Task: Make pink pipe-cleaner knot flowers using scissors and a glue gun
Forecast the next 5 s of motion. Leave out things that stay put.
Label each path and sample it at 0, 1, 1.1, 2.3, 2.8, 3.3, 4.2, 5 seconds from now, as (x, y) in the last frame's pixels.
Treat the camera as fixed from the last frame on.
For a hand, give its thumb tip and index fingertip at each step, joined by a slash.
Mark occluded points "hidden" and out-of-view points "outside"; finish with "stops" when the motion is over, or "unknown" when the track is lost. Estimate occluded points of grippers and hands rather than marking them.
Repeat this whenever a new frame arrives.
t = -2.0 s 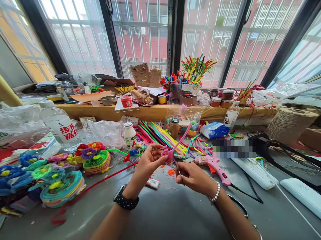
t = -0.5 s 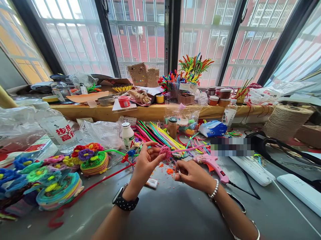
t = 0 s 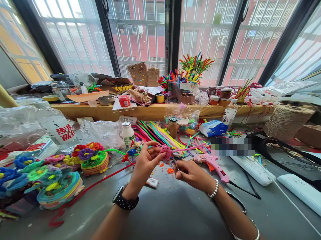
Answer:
pink pipe-cleaner flower: (167, 152) (166, 154) (166, 155) (165, 153) (159, 151) stops
small silver scissors: (177, 167) (179, 167) (179, 168) (177, 170) (199, 151) (180, 156) (174, 169) (175, 166)
left hand: (165, 153)/(158, 145) (164, 153)/(158, 144) (164, 153)/(158, 145) (161, 151)/(155, 144) (157, 149)/(152, 143) (159, 149)/(149, 140) (162, 152)/(153, 141) (160, 152)/(151, 142)
right hand: (173, 174)/(179, 178) (177, 176)/(186, 178) (176, 178)/(185, 179) (173, 178)/(187, 179) (212, 160)/(196, 170) (184, 164)/(181, 171) (168, 178)/(182, 179) (171, 172)/(182, 180)

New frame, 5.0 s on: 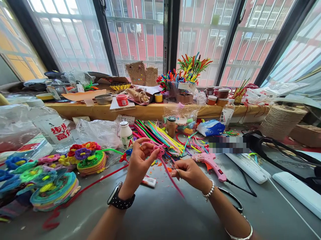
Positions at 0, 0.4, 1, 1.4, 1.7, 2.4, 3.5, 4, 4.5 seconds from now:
small silver scissors: (174, 165) (174, 160) (168, 169) (167, 168) (167, 166) (168, 163) (170, 168) (172, 171) (172, 172)
left hand: (159, 151)/(150, 141) (156, 149)/(145, 148) (160, 154)/(152, 155) (159, 153)/(151, 152) (160, 152)/(151, 150) (162, 151)/(156, 148) (162, 151)/(152, 141) stops
right hand: (169, 171)/(181, 180) (178, 170)/(171, 177) (165, 173)/(165, 183) (166, 176)/(166, 184) (166, 173)/(164, 183) (164, 171)/(169, 181) (169, 178)/(170, 183) (165, 183)/(175, 184) (165, 181)/(179, 183)

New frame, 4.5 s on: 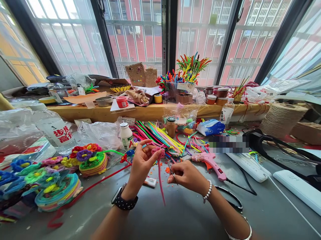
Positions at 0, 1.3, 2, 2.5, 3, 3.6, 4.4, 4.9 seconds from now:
small silver scissors: (172, 171) (174, 166) (165, 168) stops
left hand: (160, 151)/(152, 142) (161, 151)/(153, 146) (160, 151)/(151, 148) (159, 151)/(150, 148) stops
right hand: (164, 181)/(178, 183) (166, 170)/(180, 176) (165, 175)/(162, 185) (161, 174)/(159, 185) (162, 171)/(158, 186) (164, 170)/(159, 185) (163, 172)/(160, 186) (163, 175)/(161, 188)

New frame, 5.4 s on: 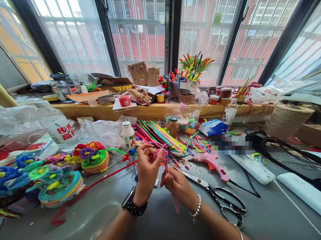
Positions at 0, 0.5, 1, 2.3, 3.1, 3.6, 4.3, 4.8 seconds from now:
right hand: (167, 175)/(162, 188) (167, 174)/(164, 187) (166, 173)/(167, 184) (165, 174)/(164, 186) (167, 175)/(165, 188) (169, 175)/(163, 188) (169, 174)/(162, 188) (174, 174)/(158, 191)

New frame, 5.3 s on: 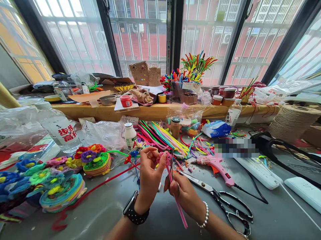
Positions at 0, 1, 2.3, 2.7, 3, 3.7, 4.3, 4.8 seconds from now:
pink pipe-cleaner flower: (167, 159) (161, 155) (167, 197) stops
small silver scissors: (172, 173) (176, 179) (187, 188) (184, 188) (185, 187) (184, 187) (181, 183) (184, 187)
left hand: (165, 155)/(156, 151) (166, 156)/(156, 146) (172, 192)/(175, 187) (154, 165)/(156, 159) (157, 163)/(158, 153) (156, 149)/(166, 143) (155, 155)/(158, 154) (165, 157)/(170, 152)
right hand: (173, 183)/(167, 193) (170, 188)/(183, 189) (193, 197)/(195, 192) (192, 195)/(191, 186) (195, 191)/(190, 185) (191, 189)/(185, 180) (185, 191)/(183, 184) (181, 179)/(181, 174)

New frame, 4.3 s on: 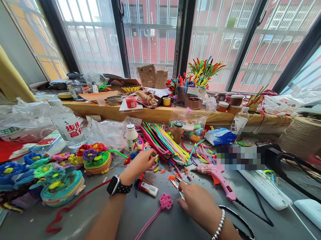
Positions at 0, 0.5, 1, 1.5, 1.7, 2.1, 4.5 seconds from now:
left hand: (155, 158)/(158, 157) (164, 161)/(170, 156) (161, 152)/(165, 148) (162, 151)/(164, 151) (162, 152)/(164, 151) (162, 152)/(164, 152) (171, 153)/(171, 153)
right hand: (182, 200)/(180, 192) (179, 187)/(179, 182) (179, 181)/(182, 172) (176, 174)/(180, 163) (178, 169)/(180, 160) (176, 153)/(174, 150) (258, 149)/(251, 135)

